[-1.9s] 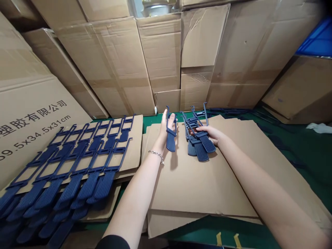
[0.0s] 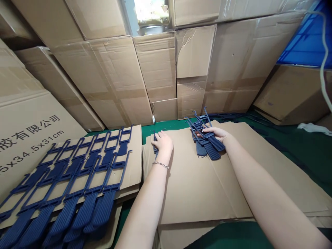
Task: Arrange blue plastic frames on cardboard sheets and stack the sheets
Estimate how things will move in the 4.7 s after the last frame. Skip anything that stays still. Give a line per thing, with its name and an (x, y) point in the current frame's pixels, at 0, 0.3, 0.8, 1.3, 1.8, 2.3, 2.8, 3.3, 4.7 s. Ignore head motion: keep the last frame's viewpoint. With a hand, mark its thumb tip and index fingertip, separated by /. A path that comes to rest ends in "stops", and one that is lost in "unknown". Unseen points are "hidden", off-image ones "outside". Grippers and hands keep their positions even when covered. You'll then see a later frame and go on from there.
bunch of blue plastic frames: (205, 136) (205, 136) (207, 135) (213, 129) (213, 131) (212, 131) stops
blue plastic frame: hidden hidden (192, 139) (188, 138) (185, 141) (174, 142) (172, 142) (173, 145) (173, 148)
left hand: (164, 139)/(162, 131) (179, 136)/(176, 127) (189, 135)/(186, 128) (198, 145)/(198, 142) (202, 144)/(192, 138) (197, 143)/(181, 136) (183, 143)/(181, 133) (183, 139)/(172, 131) (176, 134)/(164, 131)
right hand: (202, 132)/(197, 130) (202, 132)/(197, 129) (205, 133)/(198, 132) (213, 126)/(201, 125) (212, 126)/(203, 123) (211, 127)/(203, 124) (211, 127)/(202, 124) (210, 127)/(203, 125) (208, 128)/(203, 126)

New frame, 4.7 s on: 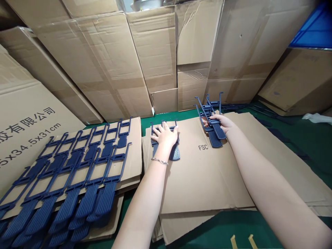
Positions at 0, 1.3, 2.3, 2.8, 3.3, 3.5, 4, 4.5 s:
bunch of blue plastic frames: (212, 122) (212, 117) (227, 116) stops
blue plastic frame: hidden hidden (207, 127) (212, 125) (211, 124) (216, 130) (213, 140) (194, 137)
left hand: (176, 126)/(163, 123) (209, 133)/(207, 120) (204, 132)/(200, 122) (204, 135)/(212, 126) (208, 136)/(213, 125) (223, 147)/(223, 130) (225, 148)/(215, 143) (204, 145)/(202, 136)
right hand: (210, 119)/(204, 117) (209, 118)/(206, 117) (227, 112)/(227, 108) stops

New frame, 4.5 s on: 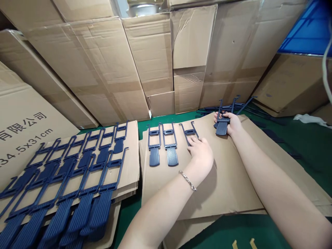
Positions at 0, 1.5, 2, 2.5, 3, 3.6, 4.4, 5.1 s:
blue plastic frame: (192, 140) (186, 144) stops
blue plastic frame: hidden (217, 130) (226, 128) (214, 129) (204, 137) (202, 139) (200, 142) (200, 142)
blue plastic frame: hidden hidden (236, 120) (233, 118) (231, 121) (231, 121) (233, 123) (215, 137)
left hand: (202, 148)/(199, 139) (222, 150)/(224, 149) (226, 147)/(234, 135) (222, 148)/(221, 149) (217, 153)/(212, 140) (214, 154)/(212, 141) (247, 172)/(239, 171) (250, 175)/(241, 174)
right hand: (222, 117)/(223, 112) (223, 117)/(213, 117) (234, 112)/(222, 117) (228, 116)/(227, 119) (226, 118)/(225, 118) (226, 117)/(223, 118) (233, 116)/(225, 121) (212, 143)/(215, 131)

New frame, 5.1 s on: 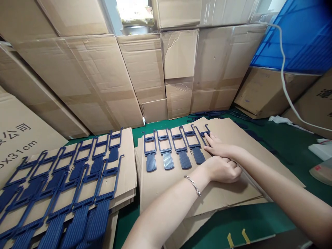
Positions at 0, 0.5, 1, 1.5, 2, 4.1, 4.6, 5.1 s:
blue plastic frame: hidden hidden (267, 139) (226, 149) (222, 149) (226, 142) stops
left hand: (238, 172)/(232, 172) (239, 171)/(227, 172) (238, 170)/(227, 172) (237, 169)/(227, 170) (237, 170)/(228, 170) (234, 163)/(232, 155) stops
right hand: (205, 146)/(207, 134) (256, 117)/(270, 108) (262, 140)/(274, 133) (250, 156)/(238, 149) (237, 152)/(230, 148) (232, 125)/(233, 122) (198, 116)/(200, 116) unknown

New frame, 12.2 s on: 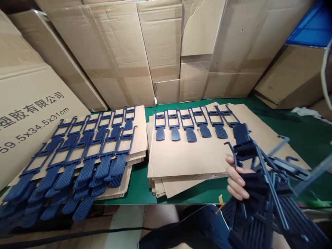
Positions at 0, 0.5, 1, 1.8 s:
large bunch of blue plastic frames: (267, 190) hidden hidden (262, 197)
blue plastic frame: hidden (212, 177) (194, 186) (153, 146)
left hand: outside (198, 159)/(208, 152) (178, 161)/(188, 154) (165, 162)/(162, 165)

